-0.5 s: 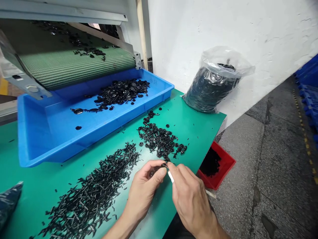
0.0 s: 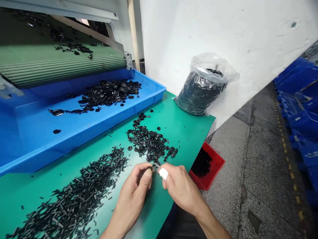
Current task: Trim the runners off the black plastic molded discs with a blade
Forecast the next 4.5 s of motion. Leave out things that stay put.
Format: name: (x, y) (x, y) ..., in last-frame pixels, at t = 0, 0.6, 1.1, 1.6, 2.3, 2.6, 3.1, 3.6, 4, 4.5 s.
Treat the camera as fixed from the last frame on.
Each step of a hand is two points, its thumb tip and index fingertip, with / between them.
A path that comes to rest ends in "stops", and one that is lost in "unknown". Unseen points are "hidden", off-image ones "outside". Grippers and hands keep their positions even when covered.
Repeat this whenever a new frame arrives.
thin trimming knife with pale handle: (158, 166) hidden hidden hidden (202, 189) (201, 192) (159, 171) (178, 146) hidden hidden
black plastic disc: hidden (173, 151) (155, 172) (156, 171) (153, 171) (155, 174) (154, 172) hidden hidden hidden
black plastic disc: hidden hidden hidden hidden hidden hidden hidden hidden (171, 158) (155, 173)
left hand: (152, 169)/(153, 169) (144, 162)/(149, 173) (154, 170)/(157, 171) (156, 170)/(157, 171) (152, 171)/(157, 169) (156, 175)/(159, 170) (156, 173)/(158, 170) (147, 166)/(149, 181) (153, 166)/(155, 170) (153, 167)/(157, 172)
right hand: (170, 176)/(164, 184) (179, 160)/(172, 158) (167, 178)/(155, 179) (172, 178)/(158, 165) (171, 181)/(158, 172) (170, 180)/(157, 173) (169, 180)/(162, 188) (184, 152)/(176, 146) (179, 164)/(172, 161) (165, 177)/(153, 174)

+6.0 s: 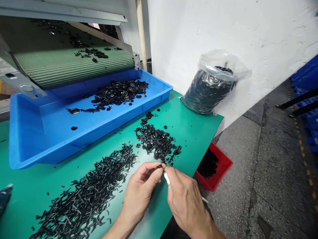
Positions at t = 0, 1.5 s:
thin trimming knife with pale handle: (204, 199) (168, 161)
right hand: (172, 176)/(162, 176) (179, 172)/(164, 158)

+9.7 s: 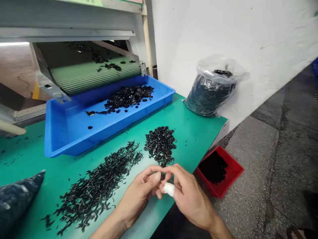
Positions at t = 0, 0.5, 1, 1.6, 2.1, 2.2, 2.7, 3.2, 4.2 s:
thin trimming knife with pale handle: hidden hidden hidden (165, 181) (203, 196) (202, 198) (165, 176) (180, 143) hidden
left hand: (163, 175)/(165, 175) (158, 173)/(161, 171) (158, 173)/(162, 170) (160, 177)/(161, 171) (163, 180)/(162, 175) (163, 180)/(162, 176) (163, 176)/(164, 174) (157, 170)/(160, 180) (158, 170)/(164, 168)
right hand: (173, 184)/(160, 175) (173, 179)/(165, 168) (177, 183)/(162, 175) (174, 184)/(162, 175) (172, 183)/(163, 177) (171, 183)/(163, 179) (173, 184)/(171, 197) (184, 148)/(176, 144) (170, 179)/(153, 170)

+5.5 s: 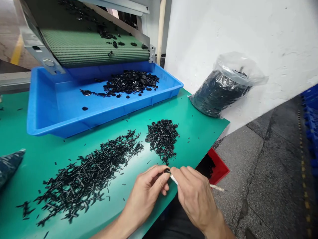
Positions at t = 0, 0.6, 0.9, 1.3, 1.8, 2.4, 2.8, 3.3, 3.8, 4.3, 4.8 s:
thin trimming knife with pale handle: (216, 187) (172, 162) (182, 148) (179, 150) (190, 164) (211, 189) (210, 194) (179, 151) (205, 179) (164, 161) (208, 193)
black plastic disc: hidden hidden hidden (172, 151) (162, 163) (165, 164) (164, 166) hidden hidden hidden hidden
black plastic disc: hidden hidden hidden hidden hidden hidden hidden hidden (170, 153) (162, 162) (159, 161)
left hand: (171, 173)/(173, 171) (167, 171)/(170, 173) (157, 164)/(159, 176) (164, 161)/(167, 162) (162, 163)/(166, 159) (164, 166)/(167, 160) (166, 169)/(167, 163) (162, 163)/(164, 164) (153, 160)/(157, 166) (162, 160)/(164, 164) (160, 162)/(161, 158)
right hand: (180, 176)/(170, 175) (180, 171)/(172, 174) (184, 151)/(176, 148) (180, 153)/(174, 152) (179, 174)/(162, 162) (178, 174)/(167, 173) (176, 175)/(166, 173) (185, 161)/(177, 159) (177, 157)/(170, 151) (173, 163)/(157, 162) (176, 177)/(164, 169)

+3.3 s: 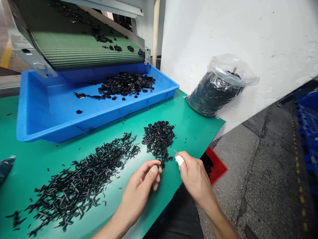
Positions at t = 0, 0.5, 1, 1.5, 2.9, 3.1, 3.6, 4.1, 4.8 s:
thin trimming knife with pale handle: (176, 152) (202, 179) (160, 163) (204, 193) (170, 151) (164, 159) (204, 190) (201, 196) (201, 198)
black plastic disc: hidden (167, 155) (158, 164) (156, 164) hidden hidden hidden hidden hidden
black plastic disc: hidden hidden hidden hidden hidden (159, 161) (156, 163) (157, 166) (157, 167)
left hand: (158, 165)/(160, 166) (149, 163)/(153, 169) (158, 162)/(161, 166) (156, 165)/(157, 160) (152, 159)/(157, 161) (156, 161)/(161, 161) (156, 164)/(158, 160) (160, 168)/(159, 164) (159, 168)/(159, 166)
right hand: (182, 162)/(174, 160) (174, 158)/(167, 153) (170, 165)/(153, 164) (173, 179)/(160, 171) (173, 153)/(162, 150) (170, 162)/(158, 162) (171, 174)/(160, 165) (167, 174)/(159, 167) (168, 176)/(158, 177)

